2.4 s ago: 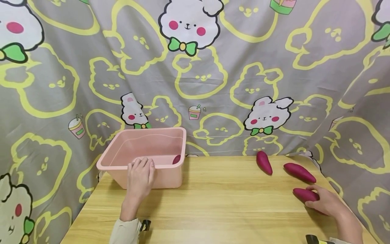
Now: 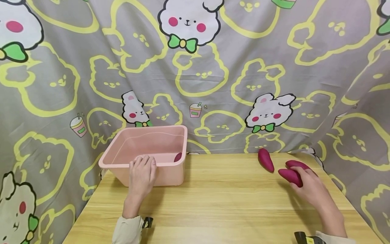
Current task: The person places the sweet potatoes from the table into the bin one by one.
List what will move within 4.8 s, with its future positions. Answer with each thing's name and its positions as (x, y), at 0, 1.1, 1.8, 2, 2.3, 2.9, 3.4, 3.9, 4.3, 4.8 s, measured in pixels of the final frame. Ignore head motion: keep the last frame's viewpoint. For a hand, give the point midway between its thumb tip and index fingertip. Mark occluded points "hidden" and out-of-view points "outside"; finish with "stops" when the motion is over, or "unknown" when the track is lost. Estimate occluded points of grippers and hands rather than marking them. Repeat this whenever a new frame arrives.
purple sweet potato: (291, 177) (277, 175) (267, 174) (264, 173) (260, 171) (250, 167) (243, 161) (235, 155) (229, 152) (221, 150)
right hand: (294, 178) (278, 176) (268, 174) (265, 173) (261, 171) (251, 167) (243, 161) (235, 156) (231, 153) (222, 150)

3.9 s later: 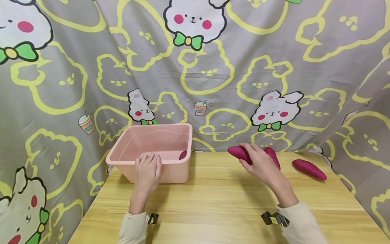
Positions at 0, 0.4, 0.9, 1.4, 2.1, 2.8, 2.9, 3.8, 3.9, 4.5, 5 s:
purple sweet potato: (241, 154) (234, 151) (226, 148) (216, 145) (205, 144) (193, 144) (191, 145) (184, 147) (183, 148) (180, 150) (179, 153)
right hand: (241, 154) (236, 152) (227, 149) (219, 146) (207, 143) (197, 145) (195, 146) (185, 147) (184, 147) (180, 148) (176, 150)

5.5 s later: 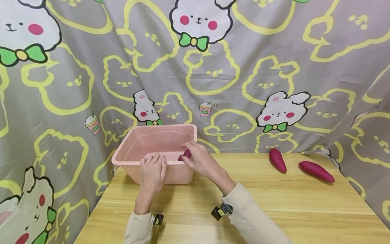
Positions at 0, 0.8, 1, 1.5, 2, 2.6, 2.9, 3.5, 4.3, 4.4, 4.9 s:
right hand: (182, 153) (195, 154) (201, 154) (217, 152) (233, 149) (249, 145) (254, 144) (267, 144) (277, 151) (278, 152) (279, 156)

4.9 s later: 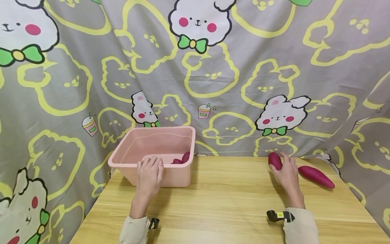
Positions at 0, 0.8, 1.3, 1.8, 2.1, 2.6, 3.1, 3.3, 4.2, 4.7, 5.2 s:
purple sweet potato: (276, 164) (275, 164) (275, 164) (276, 163) (277, 162) (279, 159) (282, 157) (282, 155) (284, 151) (284, 148) (284, 145)
right hand: (278, 160) (277, 163) (278, 162) (279, 161) (280, 161) (282, 159) (284, 157) (284, 155) (286, 150) (286, 146) (286, 144)

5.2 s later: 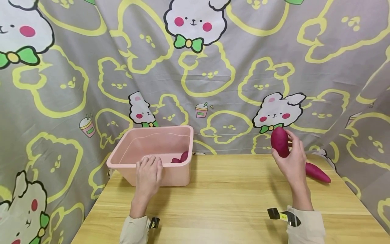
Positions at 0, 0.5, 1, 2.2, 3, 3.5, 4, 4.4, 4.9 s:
purple sweet potato: (280, 142) (278, 141) (274, 140) (254, 139) (237, 142) (231, 144) (221, 145) (209, 146) (195, 145)
right hand: (282, 140) (281, 139) (276, 138) (257, 141) (241, 144) (235, 146) (223, 148) (211, 148) (197, 147)

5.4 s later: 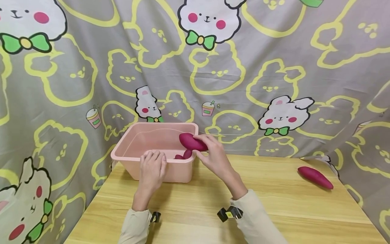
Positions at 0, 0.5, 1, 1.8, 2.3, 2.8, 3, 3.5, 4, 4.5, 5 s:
purple sweet potato: (194, 142) (189, 144) (184, 146) (184, 152) (178, 157) stops
right hand: (194, 144) (189, 146) (184, 148) (182, 150) (184, 150) (193, 151) (198, 153) (213, 157) (225, 159) (244, 159) (263, 155)

